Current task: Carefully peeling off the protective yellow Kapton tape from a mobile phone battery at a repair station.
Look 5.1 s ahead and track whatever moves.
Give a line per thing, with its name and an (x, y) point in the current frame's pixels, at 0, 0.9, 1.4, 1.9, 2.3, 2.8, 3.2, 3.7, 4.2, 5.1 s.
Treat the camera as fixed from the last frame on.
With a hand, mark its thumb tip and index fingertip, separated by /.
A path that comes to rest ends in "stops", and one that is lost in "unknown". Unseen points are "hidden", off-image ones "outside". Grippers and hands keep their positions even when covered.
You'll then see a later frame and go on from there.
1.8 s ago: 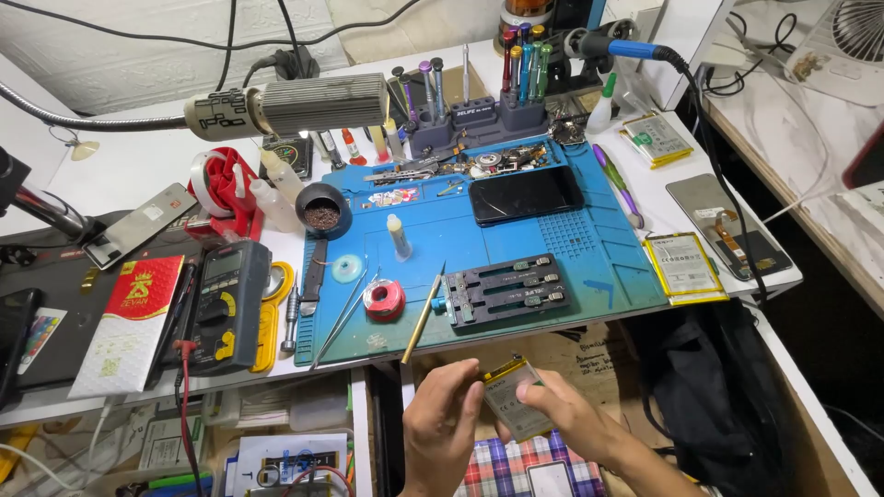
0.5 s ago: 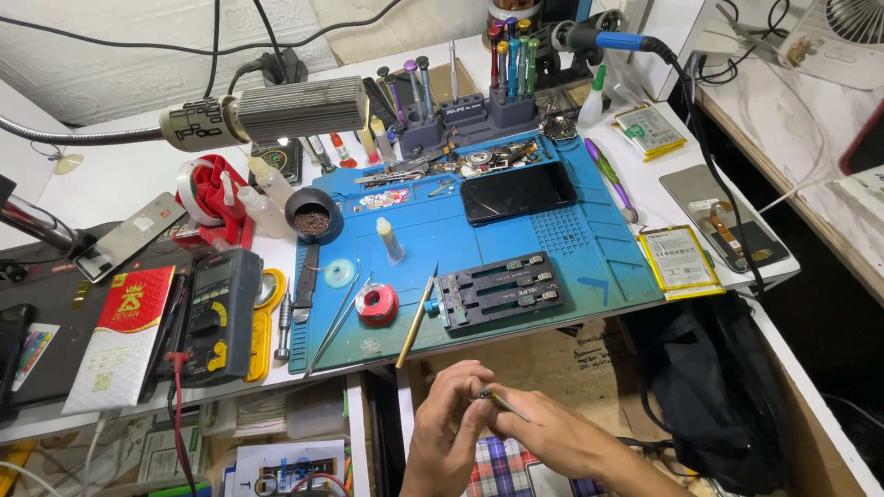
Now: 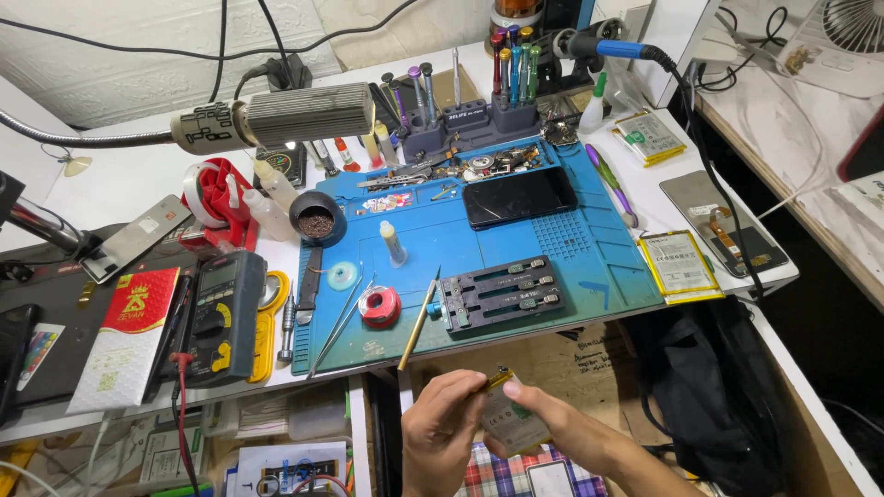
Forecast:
silver phone battery with yellow tape: (514, 414) (518, 401) (512, 403) (498, 407) (504, 399) (512, 405) (515, 403) (501, 391) (499, 400) (512, 417)
left hand: (478, 398)/(484, 377) (475, 396)/(467, 366) (486, 393)/(500, 384) (476, 394)/(485, 402) (492, 413)/(502, 385) (509, 430)/(507, 403) (522, 439)/(514, 399) (471, 395)/(466, 362) (460, 389)/(462, 369) (490, 399)/(496, 385)
right hand: (504, 382)/(487, 429) (534, 350)/(474, 404) (520, 362)/(491, 410) (505, 377)/(489, 418) (516, 363)/(491, 401) (516, 367)/(498, 408) (517, 365)/(507, 403) (492, 397)/(479, 410) (494, 405)/(492, 415) (491, 415)/(510, 431)

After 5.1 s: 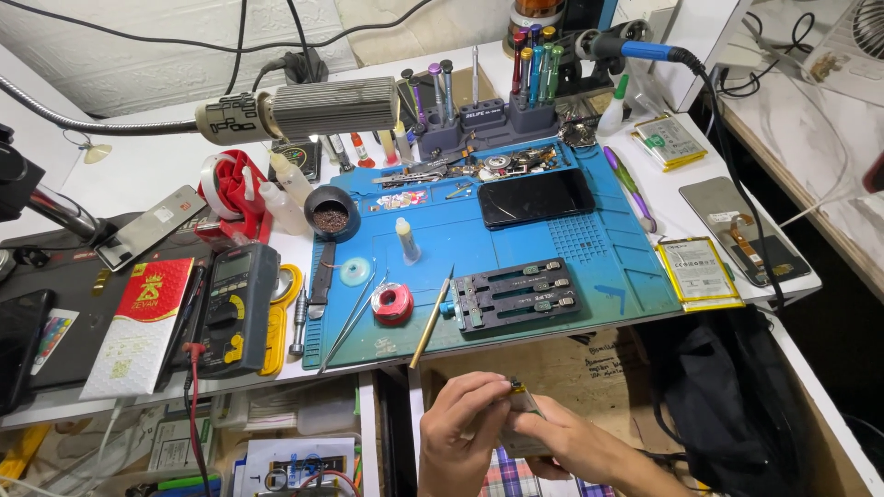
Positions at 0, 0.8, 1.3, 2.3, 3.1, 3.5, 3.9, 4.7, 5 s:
silver phone battery with yellow tape: (524, 420) (520, 428) (519, 422) (522, 426) (515, 425) (516, 435) (517, 437) (518, 440) (524, 433)
left hand: (502, 400)/(509, 386) (499, 399)/(502, 407) (496, 392)/(501, 380) (506, 402)/(511, 389) (501, 398)/(499, 410) (496, 396)/(501, 406) (491, 392)/(505, 403) (497, 404)/(490, 419) (489, 394)/(504, 401)
right hand: (501, 417)/(520, 434) (514, 427)/(508, 448) (514, 414)/(509, 449) (516, 421)/(508, 445) (501, 420)/(521, 439) (509, 425)/(514, 459) (510, 428)/(512, 464) (512, 433)/(518, 454) (514, 423)/(518, 457)

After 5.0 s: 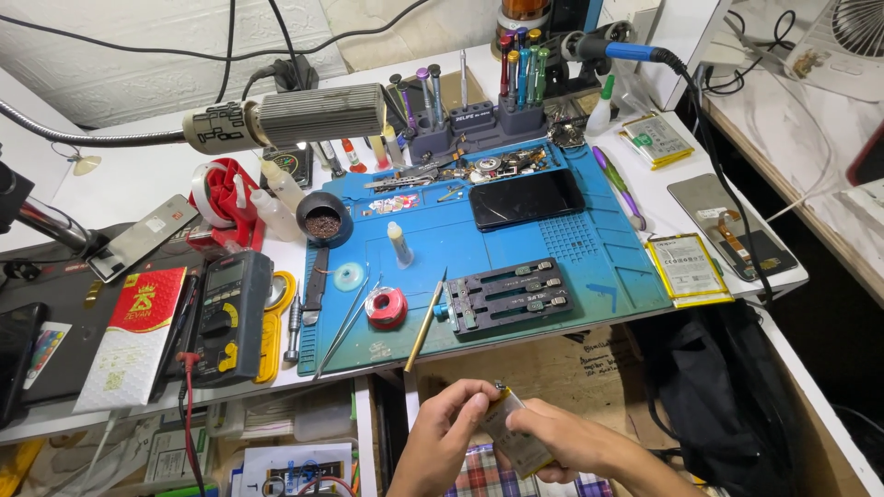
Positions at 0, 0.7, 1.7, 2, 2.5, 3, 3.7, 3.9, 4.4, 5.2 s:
silver phone battery with yellow tape: (519, 433) (521, 433) (517, 428) (523, 427) (514, 432) (519, 421) (517, 430) (514, 429) (508, 416) (513, 433)
left hand: (484, 395)/(499, 402) (492, 405)/(504, 396) (477, 394)/(493, 376) (490, 404)/(504, 388) (486, 401)/(490, 414) (467, 386)/(479, 362) (490, 403)/(497, 402) (486, 398)/(491, 412) stops
right hand: (509, 423)/(514, 457) (511, 422)/(509, 458) (512, 416)/(509, 455) (514, 413)/(507, 442) (508, 426)/(513, 450) (512, 406)/(511, 451) (510, 420)/(515, 453) (505, 422)/(511, 443) (495, 410)/(511, 444) (493, 405)/(518, 435)

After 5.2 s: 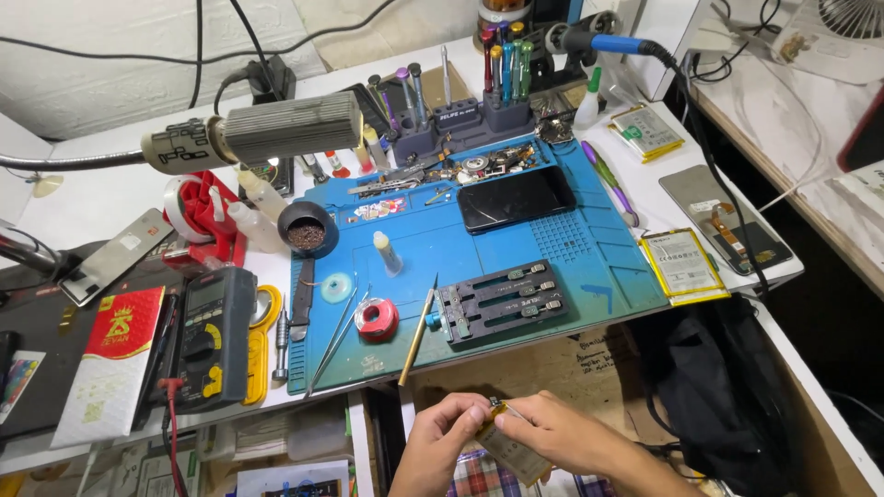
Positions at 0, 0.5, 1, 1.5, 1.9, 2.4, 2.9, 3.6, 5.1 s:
silver phone battery with yellow tape: (514, 443) (507, 424) (508, 415) (509, 434) (505, 436) (505, 421) (507, 431) (512, 419) (535, 424)
left hand: (481, 407)/(492, 414) (478, 404)/(491, 418) (474, 401)/(486, 406) (477, 413)/(483, 392) (482, 413)/(486, 399) (480, 416)/(482, 423) (480, 418)/(483, 424) (420, 417)/(420, 384) (468, 413)/(468, 417)
right hand: (492, 416)/(520, 445) (487, 418)/(518, 438) (490, 406)/(504, 434) (495, 400)/(500, 430) (493, 406)/(489, 425) (489, 421)/(504, 441) (492, 413)/(515, 438) (502, 400)/(495, 414) (532, 394)/(482, 372)

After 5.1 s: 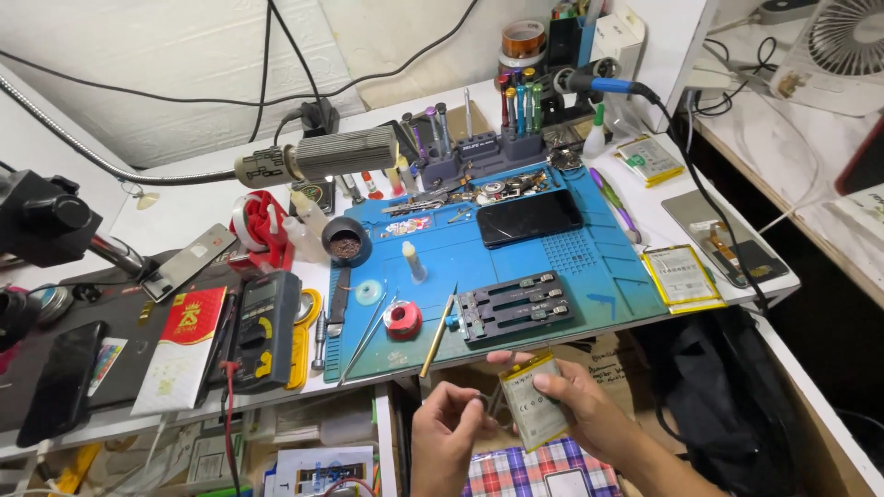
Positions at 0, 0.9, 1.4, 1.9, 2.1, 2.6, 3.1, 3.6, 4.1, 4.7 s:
silver phone battery with yellow tape: (536, 403) (526, 412) (522, 387) (509, 396) (507, 401) (503, 404) (503, 401) (499, 400) (501, 400) (515, 399)
small steel scissors: (490, 410) (498, 444) (444, 399) (502, 434) (499, 434) (495, 433) (500, 434) (501, 427) (501, 428) (384, 416)
left hand: (479, 401)/(479, 405) (503, 426)/(517, 404) (465, 408)/(457, 401) (523, 445)/(542, 449) (524, 445)/(538, 448) (521, 444)/(536, 448) (531, 442)/(533, 440) (531, 438)/(535, 433) (528, 431)/(538, 431) (399, 390)/(373, 371)
right hand: (532, 375)/(491, 361) (518, 391)/(511, 406) (520, 368)/(497, 346) (514, 375)/(488, 367) (514, 376)/(489, 368) (510, 381)/(487, 370) (508, 383)/(486, 367) (504, 388)/(484, 368) (504, 388)/(484, 370) (517, 376)/(494, 370)

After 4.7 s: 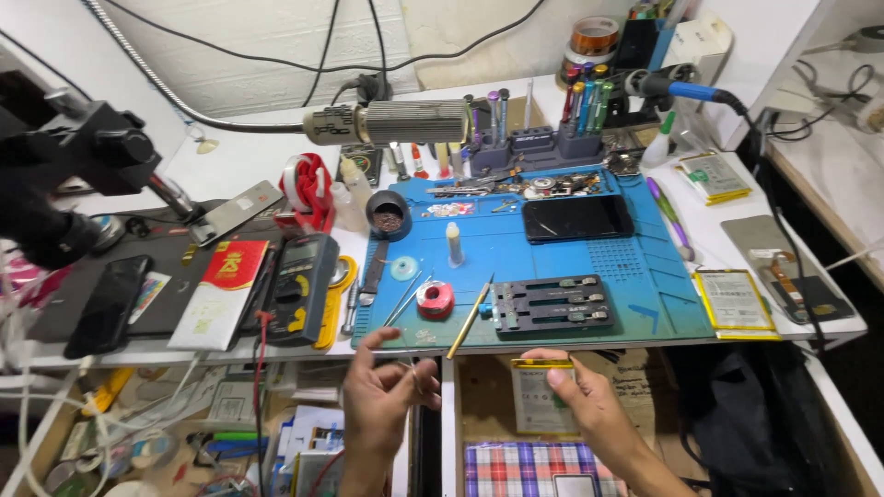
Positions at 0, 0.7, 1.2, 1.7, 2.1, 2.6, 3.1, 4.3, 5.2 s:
silver phone battery with yellow tape: (543, 395) (550, 401) (546, 427) (556, 458) (557, 466) (555, 471) (530, 448) (552, 382) (560, 372)
small steel scissors: (416, 385) (380, 306) (375, 323) stops
left hand: (430, 364)/(405, 341) (369, 321)/(370, 323) (521, 400)/(523, 375) (535, 414)/(538, 412) (543, 416)/(542, 409) (535, 412)/(535, 417) (502, 412)/(507, 429) (498, 409)/(506, 415) (468, 393)/(484, 397)
right hand: (549, 373)/(524, 363) (556, 386)/(525, 368) (536, 409)/(525, 418) (544, 442)/(539, 451) (544, 451)/(540, 463) (548, 462)/(547, 470) (526, 456)/(513, 453) (550, 415)/(538, 398) (565, 389)/(555, 373)

